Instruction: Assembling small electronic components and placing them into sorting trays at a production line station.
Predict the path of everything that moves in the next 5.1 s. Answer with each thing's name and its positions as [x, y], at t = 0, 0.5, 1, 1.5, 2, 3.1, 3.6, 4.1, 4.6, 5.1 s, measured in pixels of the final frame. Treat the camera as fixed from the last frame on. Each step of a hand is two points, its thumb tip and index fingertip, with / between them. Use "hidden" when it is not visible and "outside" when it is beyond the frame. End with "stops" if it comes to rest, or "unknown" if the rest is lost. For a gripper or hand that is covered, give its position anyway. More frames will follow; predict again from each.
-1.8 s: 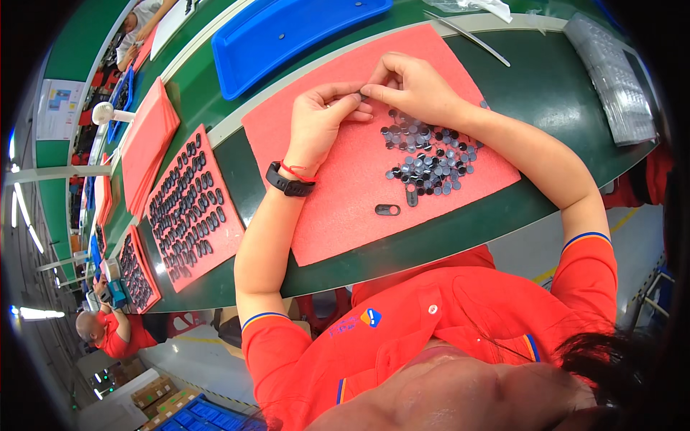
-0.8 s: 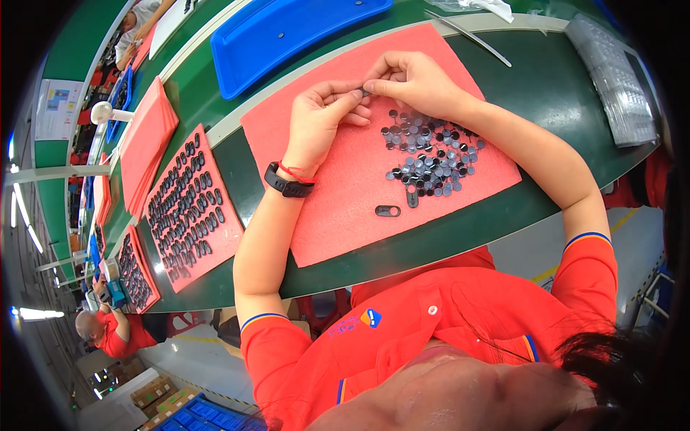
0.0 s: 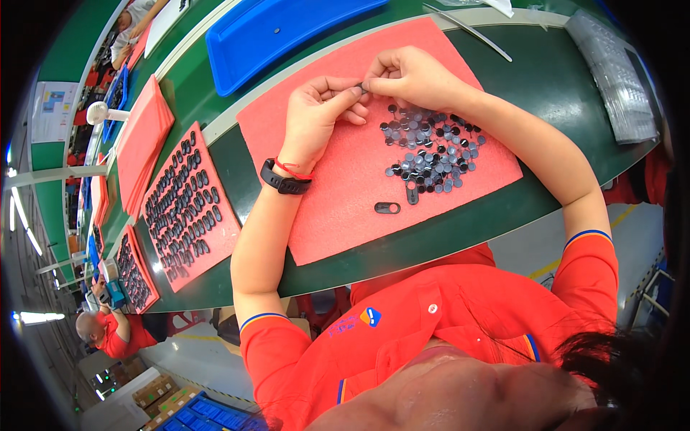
black oval plastic housing: [361, 88] [361, 90] [363, 92] [366, 92] [363, 88] [359, 80] [360, 81] [354, 79] [203, 247] [203, 247]
left hand: [357, 88]/[359, 83] [357, 91]/[360, 87] [358, 91]/[361, 90] [361, 94]/[364, 90] [357, 87]/[362, 84] [340, 78]/[355, 75] [343, 76]/[357, 77] [340, 78]/[347, 82] [194, 229]/[191, 221] [198, 223]/[192, 221]
right hand: [368, 84]/[372, 84] [368, 87]/[376, 86] [370, 88]/[377, 86] [374, 90]/[379, 88] [373, 86]/[376, 87] [363, 70]/[374, 83] [364, 65]/[373, 85] [371, 59]/[378, 83] [373, 63]/[380, 82] [369, 75]/[379, 88]

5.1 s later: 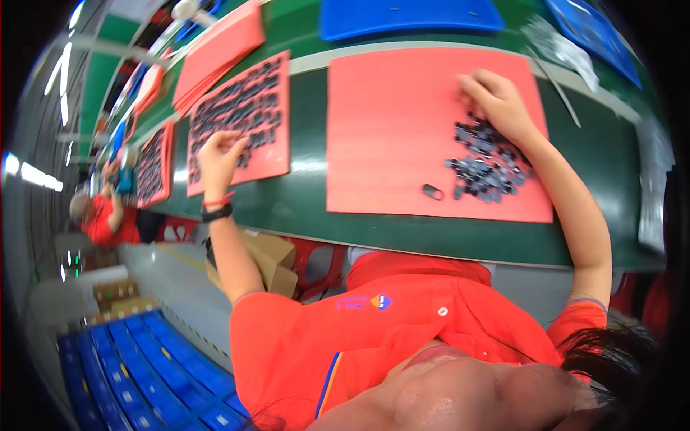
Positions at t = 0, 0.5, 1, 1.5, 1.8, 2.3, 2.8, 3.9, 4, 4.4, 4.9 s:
black oval plastic housing: [432, 192] [433, 189] [447, 78] [441, 78] [450, 83] [446, 80] [442, 76] [449, 76] [449, 75] [454, 80] [452, 84]
left hand: [247, 138]/[241, 134] [432, 191]/[434, 176] [447, 80]/[448, 71] [444, 78]/[444, 69] [443, 75]/[442, 70] [448, 86]/[450, 71] [446, 81]/[447, 68] [446, 76]/[450, 72] [447, 77]/[450, 72] [447, 81]/[451, 74] [446, 83]/[451, 76]
right hand: [463, 79]/[466, 94] [461, 120]/[459, 112] [458, 130]/[459, 122] [466, 91]/[461, 90] [467, 81]/[458, 78] [467, 80]/[457, 77] [467, 102]/[457, 103] [473, 81]/[467, 74] [472, 83]/[466, 76] [467, 81]/[466, 78] [465, 83]/[469, 82]

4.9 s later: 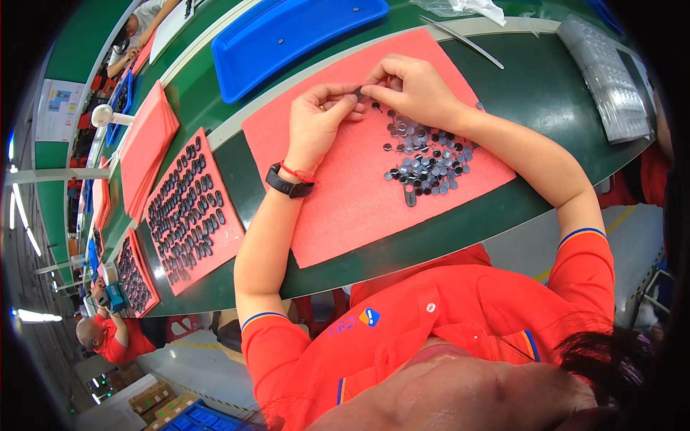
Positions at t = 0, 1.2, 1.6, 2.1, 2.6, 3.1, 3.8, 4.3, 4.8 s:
black oval plastic housing: [359, 95] [361, 98] [361, 98] [361, 102] [368, 102] [366, 105] [367, 107] [367, 106] [364, 102]
left hand: [353, 96]/[356, 86] [355, 98]/[360, 89] [355, 97]/[361, 89] [357, 103]/[360, 95] [362, 103]/[365, 94] [361, 104]/[365, 100] [361, 106]/[364, 104] [363, 105]/[366, 102] [359, 102]/[362, 99]
right hand: [371, 87]/[375, 83] [374, 90]/[379, 88] [374, 90]/[378, 88] [371, 92]/[380, 88] [375, 98]/[380, 100] [375, 101]/[380, 102] [377, 101]/[383, 102] [378, 101]/[385, 102] [374, 99]/[380, 100]

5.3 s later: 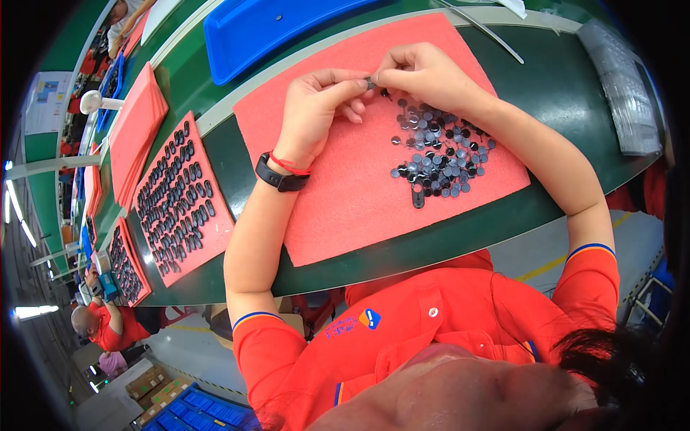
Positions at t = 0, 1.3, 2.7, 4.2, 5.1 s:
black oval plastic housing: [369, 83] [372, 76] [325, 122] [367, 113] [365, 109]
left hand: [361, 81]/[369, 77] [355, 69]/[363, 78] [309, 114]/[321, 132] [364, 99]/[352, 108] [357, 94]/[352, 107]
right hand: [380, 77]/[384, 83] [375, 60]/[386, 79] [379, 79]/[382, 81] [378, 118]/[384, 102] [383, 121]/[382, 110]

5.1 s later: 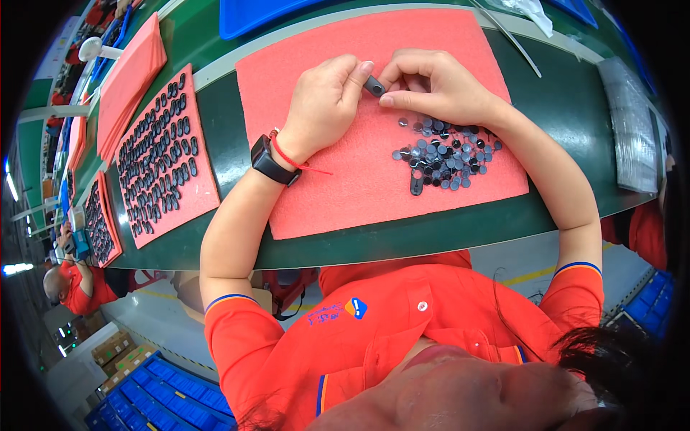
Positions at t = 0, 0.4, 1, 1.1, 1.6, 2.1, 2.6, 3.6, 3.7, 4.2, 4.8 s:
black oval plastic housing: [374, 86] [375, 87] [375, 84] [375, 84] [374, 85] [282, 119] [172, 201] hidden hidden [187, 198] [187, 198]
left hand: [369, 69]/[360, 82] [371, 70]/[358, 84] [368, 68]/[357, 84] [369, 68]/[357, 84] [368, 67]/[358, 81] [278, 106]/[288, 110] [172, 201]/[169, 196] [278, 117]/[276, 104] [306, 104]/[303, 82] outside [405, 209]/[406, 187]
right hand: [391, 101]/[392, 90] [389, 97]/[392, 88] [390, 91]/[389, 86] [390, 91]/[389, 85] [392, 89]/[389, 86] [397, 84]/[393, 86] [396, 84]/[394, 86] [391, 88]/[388, 83] [392, 83]/[389, 78] [411, 138]/[404, 126] [411, 131]/[411, 120]

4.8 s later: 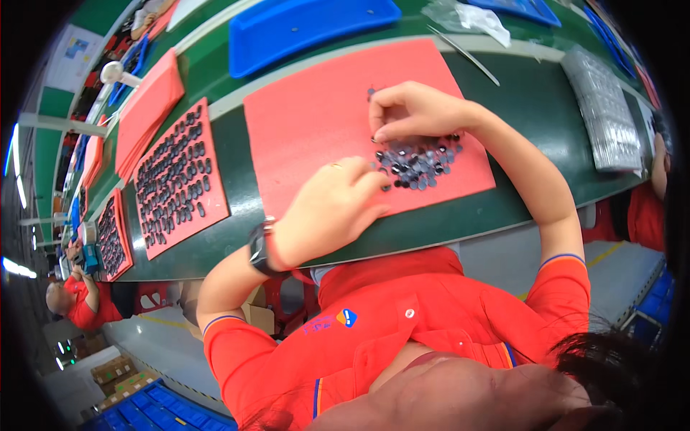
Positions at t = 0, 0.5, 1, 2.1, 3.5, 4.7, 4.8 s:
black oval plastic housing: [385, 184] [369, 129] [354, 87] hidden [346, 89] [354, 101] [356, 101]
small dark round disc: [375, 139] [376, 97] hidden hidden hidden hidden hidden
left hand: [383, 207]/[381, 187] [374, 117]/[366, 118] [356, 92]/[356, 78] [362, 91]/[363, 86] [349, 92]/[349, 89] [353, 99]/[357, 94] [353, 100]/[357, 95]
right hand: [386, 144]/[386, 136] [384, 95]/[376, 94] [376, 92]/[369, 91] [380, 92]/[376, 90] [371, 93]/[365, 89] [368, 91]/[370, 89] [367, 92]/[372, 89]

